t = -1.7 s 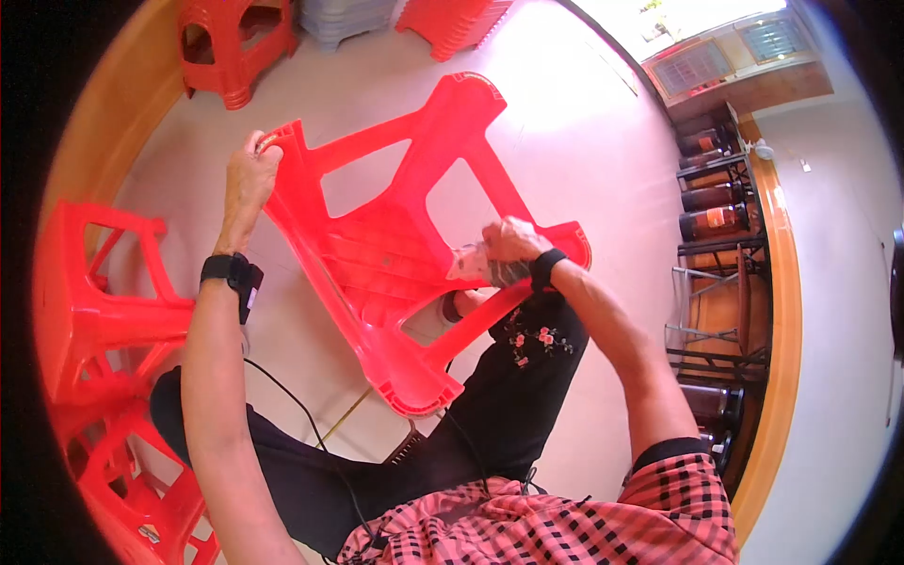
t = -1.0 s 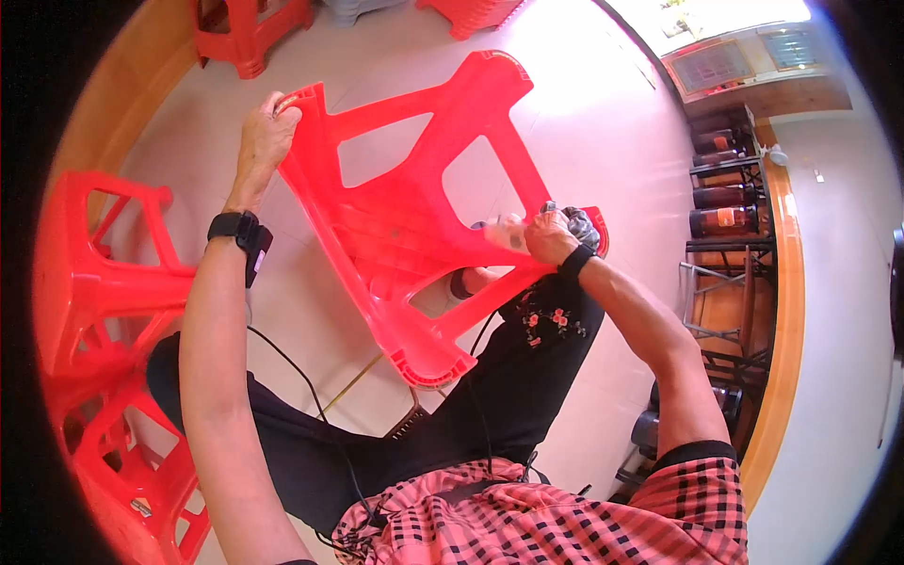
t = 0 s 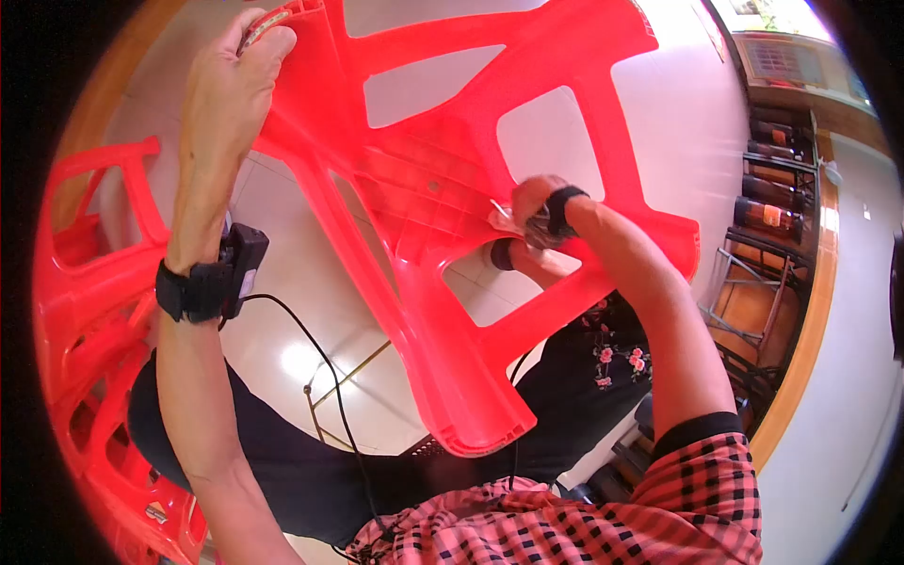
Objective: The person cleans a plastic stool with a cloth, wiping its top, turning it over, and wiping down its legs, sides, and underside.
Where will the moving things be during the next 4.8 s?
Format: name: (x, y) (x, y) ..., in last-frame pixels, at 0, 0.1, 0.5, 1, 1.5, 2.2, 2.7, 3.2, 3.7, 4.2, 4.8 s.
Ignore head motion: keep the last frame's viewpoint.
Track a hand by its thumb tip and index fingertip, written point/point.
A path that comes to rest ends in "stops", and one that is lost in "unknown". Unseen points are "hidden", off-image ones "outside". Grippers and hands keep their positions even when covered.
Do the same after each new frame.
red plastic stool: (438, 184) (440, 188) (418, 175) (425, 166) (456, 197) (450, 151) (478, 187) (493, 218) (486, 222) stops
grey and white cloth: (528, 223) (525, 219) (488, 200) (437, 230) (469, 356) (390, 199) (414, 281) (355, 146) (448, 333) (448, 356) (430, 345)
left hand: (276, 31)/(276, 25) (283, 30)/(281, 23) (293, 36)/(300, 36) (303, 11)/(299, 15) (307, 17)/(301, 12) (305, 13)/(309, 3) (328, 4)/(322, 11) (328, 7)/(313, 3) (328, 8)/(315, 6) (326, 13)/(311, 12) (327, 12)/(303, 3)
right hand: (521, 228)/(530, 214) (514, 220)/(526, 208) (505, 208)/(505, 197) (411, 265)/(411, 256) (471, 379)/(468, 389) (367, 205)/(370, 195) (378, 267)/(379, 262) (342, 117)/(343, 114) (444, 331)/(426, 315) (471, 368)/(455, 359) (421, 361)/(415, 350)

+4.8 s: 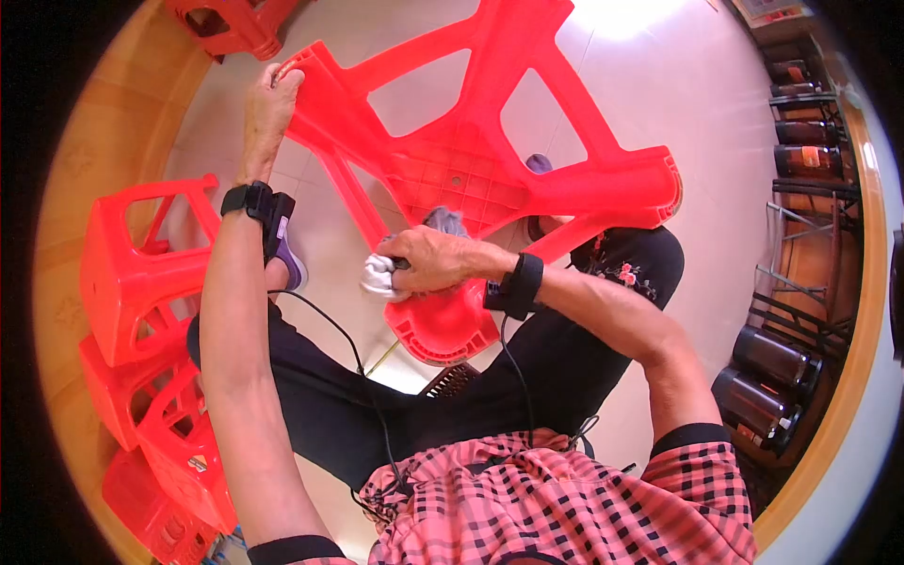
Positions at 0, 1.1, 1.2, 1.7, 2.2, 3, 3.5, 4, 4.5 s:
red plastic stool: (455, 177) (465, 178) (464, 179) (474, 157) (488, 196) (489, 137) (425, 119) (420, 130) (493, 129)
grey and white cloth: (403, 261) (479, 281) (479, 284) (483, 250) (539, 153) (470, 217) (556, 170) (499, 195) (440, 208)
left hand: (298, 65)/(286, 63) (295, 68)/(290, 66) (295, 68)/(289, 67) (293, 66)/(289, 70) (335, 253)/(321, 231) (304, 246)/(304, 237) (290, 170)/(260, 149) (293, 169)/(257, 144) (391, 179)/(440, 174)
right hand: (393, 272)/(393, 269) (493, 289)/(493, 281) (496, 291)/(495, 284) (503, 224)/(490, 227) (563, 130)/(548, 110) (487, 195)/(455, 191) (587, 169)/(555, 130) (533, 136)/(507, 149) (441, 270)/(446, 230)

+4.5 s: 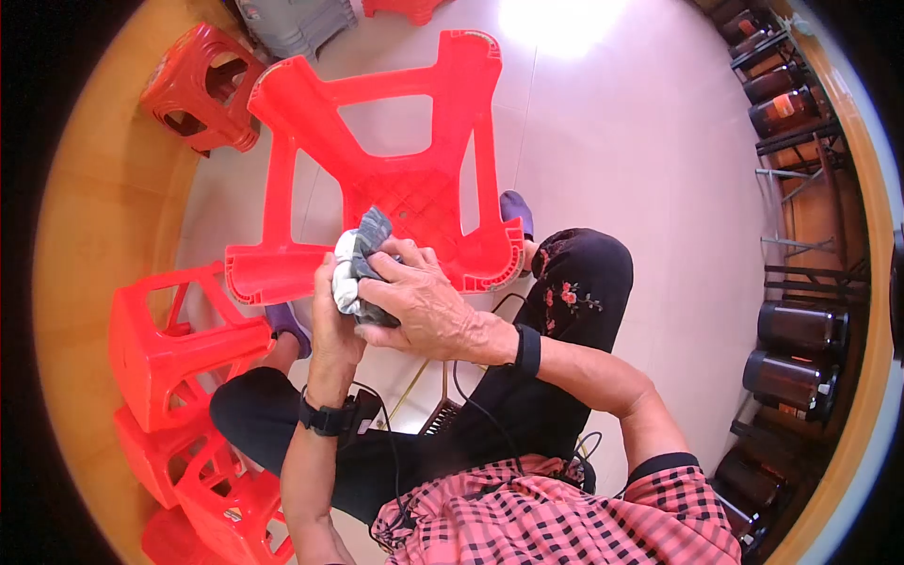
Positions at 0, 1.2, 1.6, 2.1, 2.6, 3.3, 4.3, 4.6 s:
red plastic stool: (398, 191) (386, 166) (392, 164) (412, 162) (392, 203) (396, 195) (395, 198) (390, 205)
grey and white cloth: (364, 268) (477, 164) (496, 128) (455, 228) (412, 270) (361, 234) (408, 283) (417, 285)
left hand: (324, 254)/(365, 240) (471, 130)/(478, 131) (493, 119)/(495, 107) (462, 219)/(476, 215) (409, 260)/(422, 254) (398, 251)/(398, 247) (428, 268)/(430, 269) (414, 283)/(428, 274)
right hand: (372, 319)/(368, 286) (508, 213)/(511, 191) (486, 223)/(489, 200) (478, 238)/(476, 205) (460, 276)/(450, 246) (463, 277)/(451, 249) (465, 281)/(450, 258) (465, 273)/(453, 251)

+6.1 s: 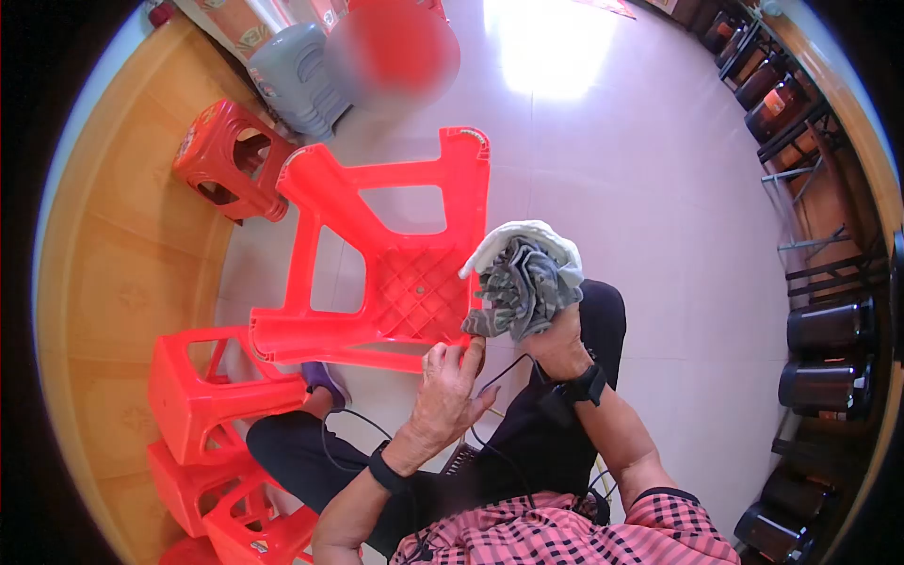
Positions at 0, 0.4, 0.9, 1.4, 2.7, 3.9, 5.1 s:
red plastic stool: (403, 275) (391, 280) (356, 305) (357, 305) (352, 303) (359, 295) (349, 325)
grey and white cloth: (525, 280) (510, 292) (495, 294) (448, 217) (434, 239) (408, 370) (386, 246)
left hand: (488, 383)/(476, 332) (413, 413)/(406, 370) (375, 427)/(351, 387) (440, 333)/(420, 312) (438, 315)/(423, 320) (422, 330)/(420, 324) (398, 401)/(393, 382)
right hand: (559, 261)/(523, 248) (539, 264)/(505, 257) (538, 268)/(499, 258) (454, 185)/(460, 171) (421, 215)/(433, 199) (411, 362)/(413, 348) (377, 226)/(384, 210)

